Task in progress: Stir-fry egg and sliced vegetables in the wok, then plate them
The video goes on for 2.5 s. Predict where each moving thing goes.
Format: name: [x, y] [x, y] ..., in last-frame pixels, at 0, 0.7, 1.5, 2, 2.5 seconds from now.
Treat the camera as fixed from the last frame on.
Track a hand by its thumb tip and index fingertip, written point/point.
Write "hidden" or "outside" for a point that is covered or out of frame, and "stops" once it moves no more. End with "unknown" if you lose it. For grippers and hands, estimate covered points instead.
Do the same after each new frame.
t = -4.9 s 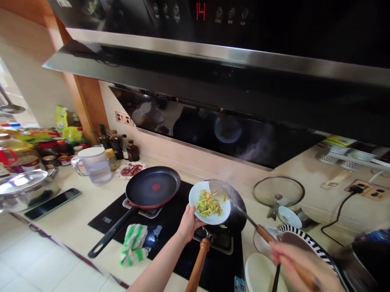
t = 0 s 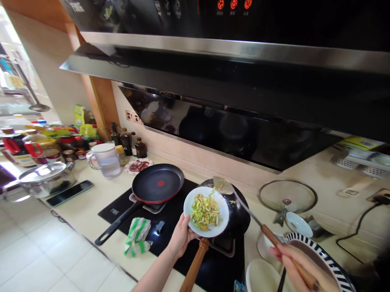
light blue plate: [206, 212] [175, 227] [176, 231] [170, 233] [163, 240]
metal spatula with wooden handle: hidden [232, 210] [232, 225] [237, 219] hidden
left hand: [192, 214]/[192, 210] [159, 237]/[156, 226] [159, 239]/[157, 230] [153, 245]/[150, 235] [148, 254]/[143, 245]

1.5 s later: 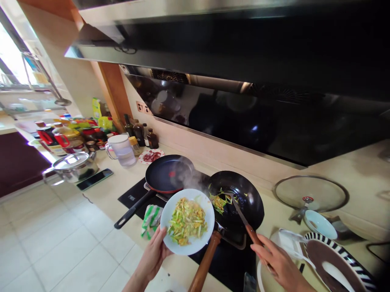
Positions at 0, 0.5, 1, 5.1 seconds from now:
light blue plate: [187, 221] [181, 223] [175, 229] [96, 194]
left hand: [171, 228]/[169, 219] [166, 233]/[163, 223] [161, 240]/[157, 231] unknown
right hand: [265, 252]/[252, 244] [269, 237]/[257, 229] unknown

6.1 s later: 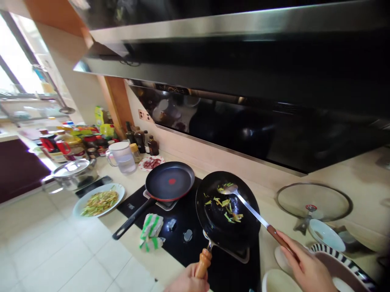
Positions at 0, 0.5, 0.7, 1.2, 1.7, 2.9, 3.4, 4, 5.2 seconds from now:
metal spatula with wooden handle: [260, 218] [140, 195] [91, 186] [98, 182] [108, 185] [106, 194] [111, 188] [115, 190] [97, 209]
black wok with wooden handle: [227, 211] [104, 186] [64, 189] [43, 185] [51, 186] [61, 186] [64, 186] [65, 188] [41, 196]
left hand: [209, 289]/[202, 280] [37, 291]/[32, 288] outside [7, 260]/outside [17, 257]/[21, 253] [33, 255]/[40, 245] [35, 255]/[42, 245] [37, 257]/[45, 245] [3, 269]/[16, 259]

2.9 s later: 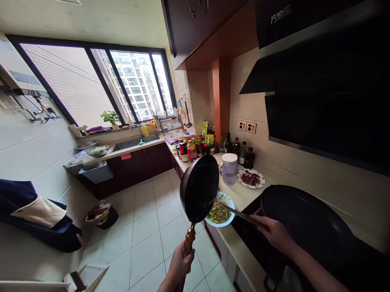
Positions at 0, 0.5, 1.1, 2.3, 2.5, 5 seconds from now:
metal spatula with wooden handle: [238, 213] [241, 207] [243, 210] [235, 229] [233, 233] hidden
black wok with wooden handle: [200, 188] [201, 189] [200, 190] [190, 192] [190, 189] outside
left hand: [196, 248]/[194, 237] [197, 249]/[196, 238] [196, 251]/[196, 238] [185, 251]/[185, 242] [184, 249]/[185, 242] [213, 232]/[211, 231]
right hand: [260, 225]/[251, 216] [262, 218]/[253, 210] [269, 225]/[259, 216] unknown

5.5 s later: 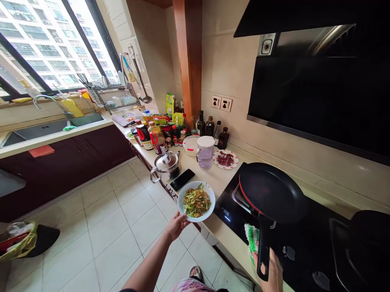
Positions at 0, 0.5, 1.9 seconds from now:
light blue plate: [196, 201] [193, 234] [201, 235]
green and white striped cloth: [252, 240] [249, 245] [228, 218]
left hand: [188, 215]/[186, 206] [175, 245]/[178, 231] [183, 243]/[187, 230]
right hand: [256, 255]/[259, 248] [255, 256]/[259, 257] [224, 227]/[219, 226]

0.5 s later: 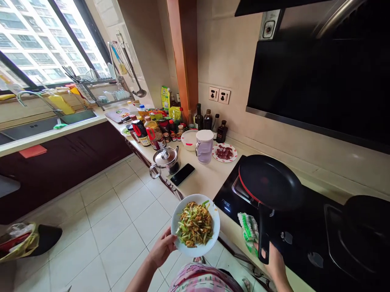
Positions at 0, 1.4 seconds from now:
green and white striped cloth: [249, 232] [228, 208]
left hand: [178, 236]/[180, 223] [186, 233]/[189, 221]
right hand: [254, 241]/[258, 241] [225, 217]/[220, 216]

